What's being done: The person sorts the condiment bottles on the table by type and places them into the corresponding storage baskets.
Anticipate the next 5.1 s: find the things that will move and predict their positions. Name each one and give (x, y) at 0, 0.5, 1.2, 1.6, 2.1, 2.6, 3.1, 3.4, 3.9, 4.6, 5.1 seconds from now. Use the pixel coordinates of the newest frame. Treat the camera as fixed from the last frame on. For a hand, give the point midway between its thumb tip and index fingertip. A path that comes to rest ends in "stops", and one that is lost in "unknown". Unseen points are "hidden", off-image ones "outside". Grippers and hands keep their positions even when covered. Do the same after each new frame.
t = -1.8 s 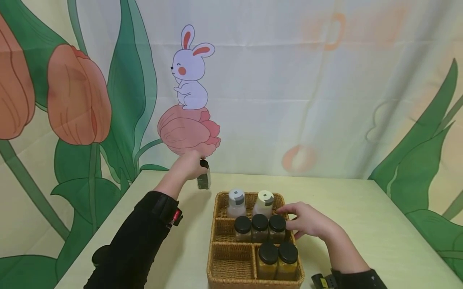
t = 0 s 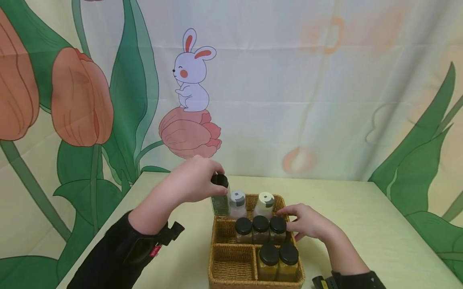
black-lidded jar of green herbs: (220, 196) (230, 217) (238, 245) (239, 255) (241, 261) (241, 264) stops
left hand: (224, 186) (234, 208) (241, 236) (242, 245) (243, 253) (245, 254) (247, 256) (248, 255) (248, 257) (247, 239) (223, 218)

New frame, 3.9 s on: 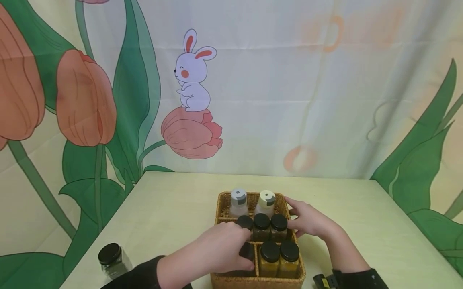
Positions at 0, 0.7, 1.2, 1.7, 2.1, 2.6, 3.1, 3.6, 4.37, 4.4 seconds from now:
black-lidded jar of green herbs: (115, 262) (115, 262) (115, 262) (115, 262) (115, 262) (115, 262) (115, 262) (116, 266) (150, 235) (151, 233)
left hand: (249, 254) (248, 236) (224, 216) (199, 209) (183, 208) (164, 211) (144, 223) (134, 239) (158, 218) (159, 217)

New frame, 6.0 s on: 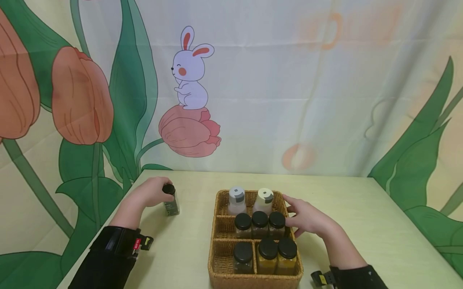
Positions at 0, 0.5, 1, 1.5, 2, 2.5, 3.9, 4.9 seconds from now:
black-lidded jar of green herbs: (171, 200) (174, 197) (188, 192) (203, 205) (212, 227) (218, 242) (222, 255) (222, 257)
left hand: (175, 192) (179, 191) (192, 188) (206, 202) (216, 224) (222, 235) (229, 251) (229, 243)

